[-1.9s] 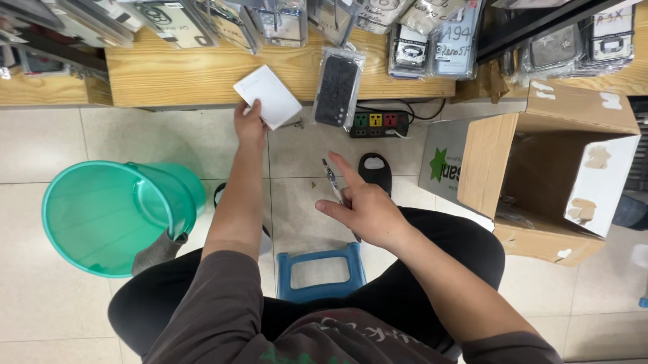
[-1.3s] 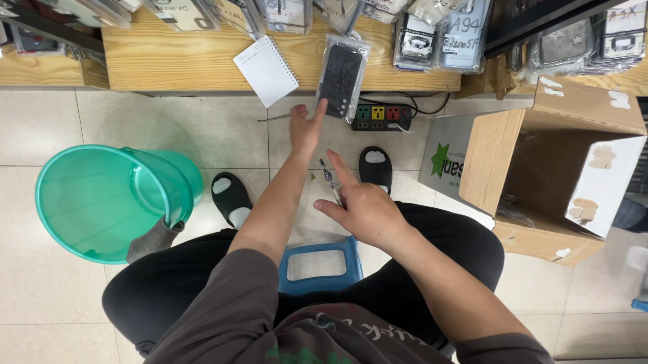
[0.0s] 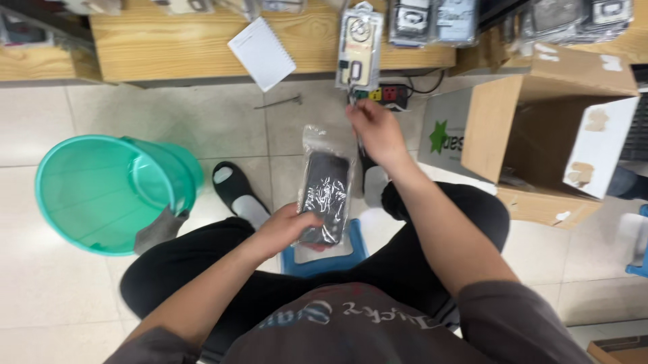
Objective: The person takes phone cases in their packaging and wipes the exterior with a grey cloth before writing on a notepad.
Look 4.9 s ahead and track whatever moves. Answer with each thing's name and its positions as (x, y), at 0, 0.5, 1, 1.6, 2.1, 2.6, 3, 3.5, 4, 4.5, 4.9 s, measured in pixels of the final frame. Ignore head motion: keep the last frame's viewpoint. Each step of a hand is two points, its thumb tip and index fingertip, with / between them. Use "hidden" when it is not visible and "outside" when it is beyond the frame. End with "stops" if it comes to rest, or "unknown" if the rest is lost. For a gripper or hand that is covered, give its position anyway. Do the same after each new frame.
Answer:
clear pen with black grip: (354, 109) (297, 58) (287, 38) stops
black phone case in clear bag: (325, 192) (283, 205) (255, 244) (183, 174) (202, 158) (288, 198) (254, 173) (266, 189) (214, 93) (283, 151) (298, 162)
grey cloth: (159, 231) (159, 231) (159, 231) (161, 233) (202, 201) (287, 133) (273, 201) (264, 131) (244, 140) (295, 71) (343, 59)
left hand: (337, 215)/(335, 224) (319, 246)/(325, 225) (291, 271)/(306, 259) (212, 165)/(227, 143) (199, 135)/(225, 117) (213, 161)/(256, 115) (196, 151)/(277, 122) (217, 121)/(296, 97) (162, 79)/(240, 64) (289, 117)/(300, 82) (296, 126)/(309, 104)
right hand: (350, 97)/(352, 116) (326, 63)/(327, 48) (208, 176)/(208, 183) (177, 209)/(193, 192) (309, 136)/(309, 112) (256, 190)/(225, 162) (265, 216)/(241, 183) (266, 132)/(250, 90) (251, 174)/(227, 132) (307, 73)/(293, 27) (351, 52)/(341, 40)

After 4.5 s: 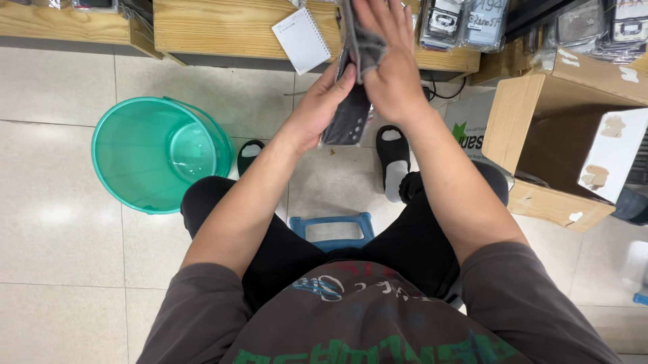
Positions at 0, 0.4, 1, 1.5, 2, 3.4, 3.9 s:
black phone case in clear bag: (350, 101) (361, 112) (344, 129) (335, 141) (321, 132) (278, 72) (325, 84)
grey cloth: (362, 38) (414, 25) (376, 46) (341, 83) (362, 78) (341, 107) (362, 40)
left hand: (354, 77)/(362, 52) (358, 87)/(367, 74) (342, 78)/(350, 97) (344, 94)/(346, 91) (304, 46)/(313, 53) (237, 17)/(239, 15) (304, 36)/(321, 32)
right hand: (373, 42)/outside (436, 5)/(406, 17) (437, 6)/(399, 3) (350, 94)/(338, 53) (377, 76)/(373, 62) (345, 104)/(339, 96) (331, 84)/(328, 42)

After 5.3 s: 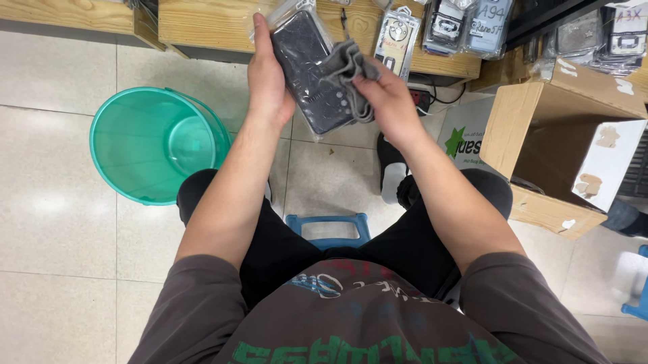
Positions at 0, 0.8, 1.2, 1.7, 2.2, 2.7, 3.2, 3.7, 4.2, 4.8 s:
black phone case in clear bag: (311, 71) (317, 47) (313, 43) (363, 93) (369, 86) (331, 72) (310, 46) (347, 93) (379, 105) (360, 122)
grey cloth: (348, 71) (385, 40) (316, 103) (361, 63) (437, 37) (358, 63) (317, 96) (354, 46) (393, 42) (394, 49)
left hand: (262, 20)/(296, 38) (295, 36)/(296, 14) (271, 39)/(331, 30) (374, 97)/(381, 65) (350, 78)/(353, 59) (311, 55)/(273, 22) (297, 54)/(331, 40) (352, 81)/(364, 63) (377, 104)/(390, 102) (356, 75)/(364, 79)
right hand: (363, 72)/(354, 70) (367, 70)/(371, 40) (324, 108)/(312, 80) (376, 56)/(384, 23) (458, 14)/(435, 8) (344, 82)/(343, 72) (318, 119)/(325, 72) (369, 59)/(389, 8) (414, 34)/(396, 45) (384, 54)/(392, 46)

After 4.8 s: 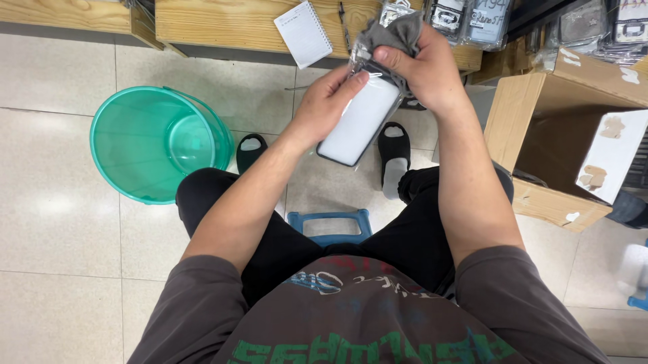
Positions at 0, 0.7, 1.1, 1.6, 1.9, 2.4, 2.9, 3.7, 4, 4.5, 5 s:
black phone case in clear bag: (359, 116) (333, 89) (285, 58) (336, 86) (348, 98) (298, 63) (335, 50) (343, 71) (327, 60) (340, 67) (300, 51)
grey cloth: (392, 40) (366, 53) (339, 86) (375, 53) (391, 44) (342, 86) (324, 80) (377, 84) (373, 77) (400, 48) (348, 106)
left hand: (354, 68)/(362, 72) (314, 40)/(314, 37) (257, 13)/(257, 6) (347, 59)/(335, 45) (340, 53)/(340, 48) (284, 29)/(255, 19) (304, 48)/(353, 35) (333, 52)/(336, 32) (311, 38)/(314, 21) (340, 59)/(342, 43) (250, 21)/(255, 15)
right hand: (382, 47)/(390, 38) (351, 66)/(353, 60) (336, 94)/(337, 91) (378, 44)/(371, 48) (371, 50)/(368, 44) (336, 96)/(338, 78) (327, 93)/(350, 33) (375, 63)/(389, 67) (365, 74)/(350, 73) (414, 44)/(378, 48) (339, 134)/(342, 133)

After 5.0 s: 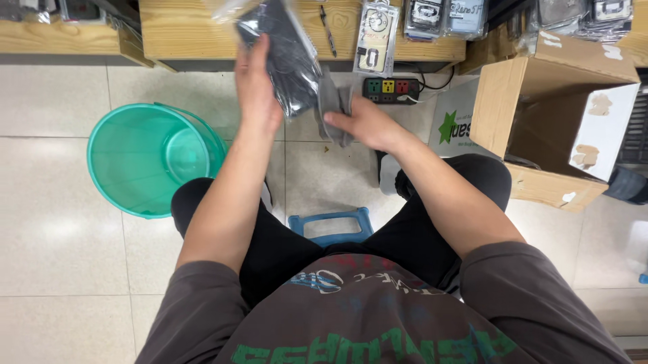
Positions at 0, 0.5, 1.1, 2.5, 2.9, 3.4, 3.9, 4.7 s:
white spiral notepad: (282, 36) (282, 36) (282, 36) (282, 36) (282, 36) (282, 36) (281, 44) (260, 22)
clear pen with black grip: (328, 30) (328, 30) (328, 30) (328, 30) (328, 30) (330, 37) (322, 52) (338, 33)
black phone case in clear bag: (283, 57) (326, 74) (535, 72) hidden hidden hidden hidden hidden
grey cloth: (335, 106) (374, 157) (505, 145) (342, 146) (329, 176) (332, 163) (326, 155) (284, 138)
left hand: (233, 32)/(237, 25) (313, 63)/(316, 55) (351, 108)/(349, 107) (376, 142)/(380, 148) (356, 139)/(365, 170) (345, 142)/(351, 139) (339, 116)/(345, 121) (268, 64)/(271, 69)
right hand: (329, 134)/(332, 133) (361, 139)/(362, 125) (553, 143)/(526, 124) (342, 34)/(345, 38) (330, 35)/(346, 19) (323, 41)/(324, 44) (295, 66)/(327, 56) (323, 47)/(327, 36)

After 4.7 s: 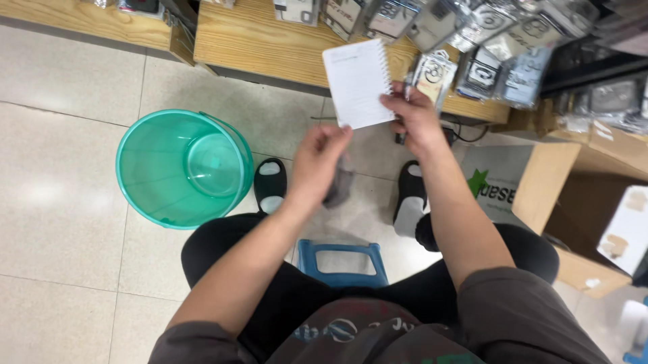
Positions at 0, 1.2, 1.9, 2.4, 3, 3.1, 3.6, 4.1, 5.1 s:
white spiral notepad: (359, 84) (471, 277) (470, 278) (469, 280) (470, 280) (468, 280) (470, 280) (471, 280) (475, 270)
clear pen with black grip: (408, 89) outside (499, 256) (494, 256) (493, 255) (493, 255) (493, 256) (495, 255) (641, 220)
grey cloth: (338, 186) (414, 291) (421, 296) (425, 300) (424, 300) (424, 300) (425, 300) (425, 301) (415, 294)
left hand: (343, 114)/(337, 113) (449, 264)/(453, 245) (459, 264)/(453, 251) (460, 266)/(452, 256) (459, 268)/(453, 256) (459, 267)/(452, 255) (459, 269)/(451, 256) (459, 269)/(452, 256) (444, 264)/(442, 244)
right hand: (391, 99)/(395, 88) outside (465, 233)/(472, 239) (462, 227)/(466, 241) (463, 226)/(466, 241) (462, 227)/(466, 242) (463, 227)/(466, 243) (464, 226)/(467, 241) (607, 197)/(592, 194)

